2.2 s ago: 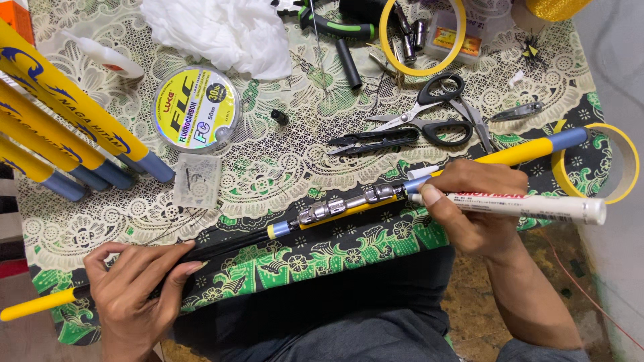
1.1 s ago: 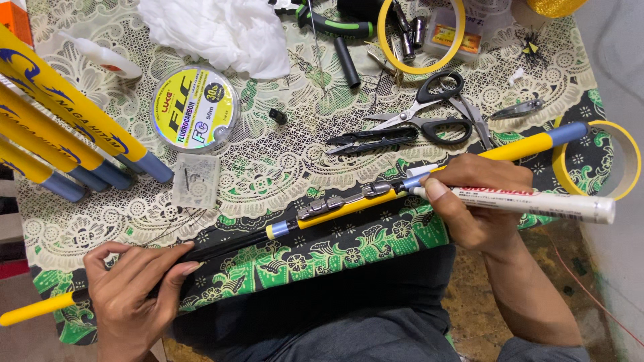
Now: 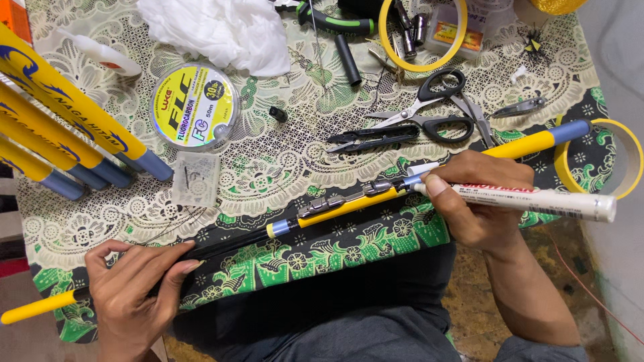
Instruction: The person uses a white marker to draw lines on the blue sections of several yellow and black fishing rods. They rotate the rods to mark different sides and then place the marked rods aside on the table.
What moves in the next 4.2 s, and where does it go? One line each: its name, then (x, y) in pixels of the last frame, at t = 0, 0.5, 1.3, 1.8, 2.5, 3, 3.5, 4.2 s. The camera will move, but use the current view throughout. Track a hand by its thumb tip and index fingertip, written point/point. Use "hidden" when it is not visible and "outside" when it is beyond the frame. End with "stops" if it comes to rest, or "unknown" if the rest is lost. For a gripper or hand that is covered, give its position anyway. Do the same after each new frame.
white Snowman marker: (514, 199) (513, 200) (504, 204) (502, 205) (499, 206) (515, 200) (510, 204) (504, 208)
left hand: (191, 255)/(195, 252) (192, 257)/(195, 251) (190, 255)/(195, 251) (192, 255)/(194, 252) (191, 256)/(195, 252) (199, 264)/(184, 253) stops
right hand: (432, 176)/(427, 184) (427, 179)/(423, 186) (422, 184)/(417, 190) (419, 185)/(419, 192) (417, 187)/(415, 194) (432, 182)/(422, 181) (425, 186)/(417, 189) (420, 187)/(415, 192)

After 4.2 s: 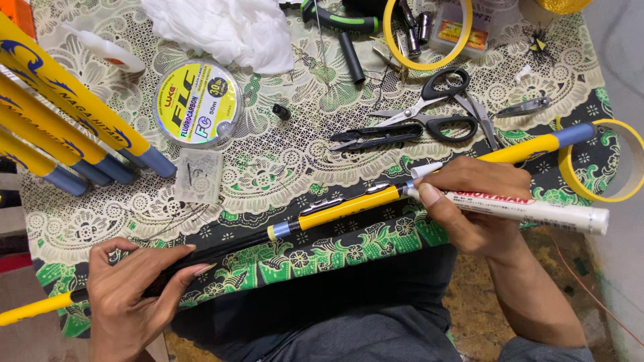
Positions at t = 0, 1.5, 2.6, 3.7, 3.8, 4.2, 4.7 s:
yellow and black fishing rod: (295, 226) (295, 227) (294, 228) (296, 226) (295, 225) (289, 225) (301, 239)
white Snowman marker: (508, 207) (518, 204) (514, 203) (532, 189) (536, 184) (538, 192) (567, 214)
left hand: (203, 263)/(191, 255) (202, 264)/(191, 255) (203, 265)/(191, 258) (203, 269)/(194, 256) (201, 269)/(191, 258) (189, 269)/(180, 254) (197, 278)/(193, 261)
right hand: (424, 186)/(419, 191) (431, 182)/(429, 191) (427, 186)/(419, 189) (434, 184)/(429, 180) (442, 176)/(434, 174) (459, 182)/(451, 159) (507, 214)/(501, 188)

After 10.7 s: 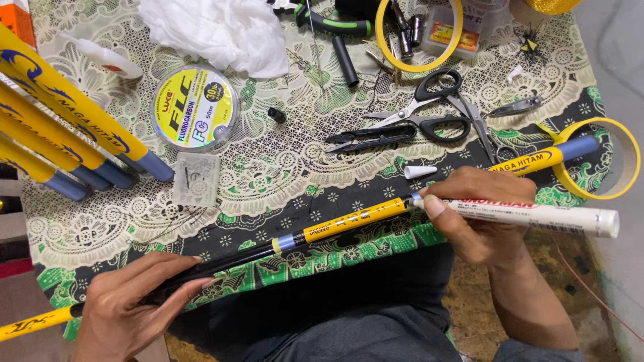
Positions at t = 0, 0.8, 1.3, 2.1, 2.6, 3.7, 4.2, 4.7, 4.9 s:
right hand: (430, 199)/(422, 199) (436, 196)/(431, 200) (437, 193)/(432, 198) (441, 191)/(434, 197) (439, 194)/(433, 199) (434, 198)/(432, 202) (434, 199)/(427, 203) (430, 200)/(425, 204) (428, 199)/(423, 203)

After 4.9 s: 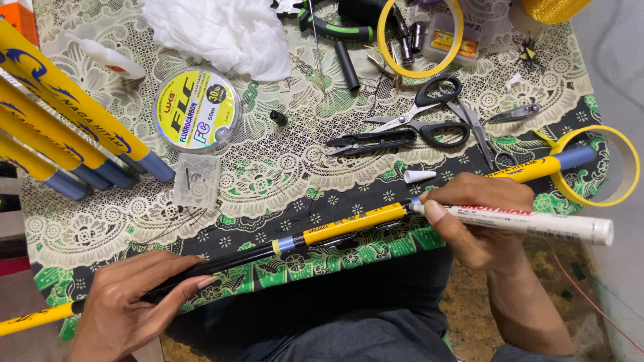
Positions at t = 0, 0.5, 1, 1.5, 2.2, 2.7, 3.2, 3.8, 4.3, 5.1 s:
yellow and black fishing rod: (300, 240) (301, 240) (300, 240) (300, 240) (300, 241) (299, 235) (301, 217) (301, 218) stops
white Snowman marker: (513, 221) (512, 221) (512, 224) (513, 224) (514, 220) (524, 215) (535, 205) (523, 212) (496, 189) (426, 156)
left hand: (208, 284)/(204, 263) (206, 284)/(203, 262) (208, 284)/(202, 261) (208, 285)/(203, 260) (210, 286)/(200, 264) (208, 278)/(200, 256) (206, 252)/(191, 232) (203, 257)/(186, 226) (235, 223)/(205, 188) (273, 121)/(283, 113)
right hand: (430, 204)/(424, 207) (429, 204)/(422, 205) (427, 203)/(421, 207) (428, 209)/(422, 212) (431, 202)/(425, 207) (440, 203)/(428, 201) (476, 184)/(471, 160) (468, 182)/(470, 147) (445, 168)/(441, 141) (418, 163)/(411, 124)

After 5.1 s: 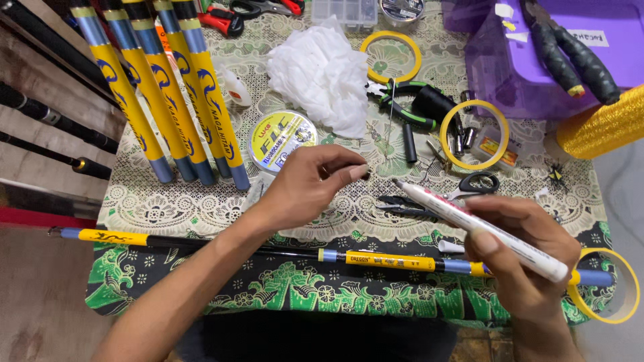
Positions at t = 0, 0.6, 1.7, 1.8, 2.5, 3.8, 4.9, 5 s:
white Snowman marker: (481, 230) (471, 243) (473, 170) (471, 115) (410, 59) (377, 70) stops
black marker cap: (364, 174) (373, 199) (422, 102) (446, 61) (396, 34) (374, 38) stops
black thread spool: (434, 105) (434, 105) (434, 105) (434, 105) (434, 105) (434, 105) (442, 51) (450, 50)
left hand: (363, 171)/(367, 167) (363, 197)/(376, 189) (292, 212)/(283, 164) (247, 214)/(239, 187) (174, 232)/(171, 220) (186, 224)/(182, 210) (311, 206)/(313, 178) (362, 191)/(359, 137)
right hand: (477, 233)/(473, 203) (474, 253)/(462, 223) (450, 189)/(450, 158) (452, 144)/(453, 110) (395, 85)/(401, 58) (429, 92)/(438, 81) (442, 53)/(435, 13) (455, 48)/(438, 7)

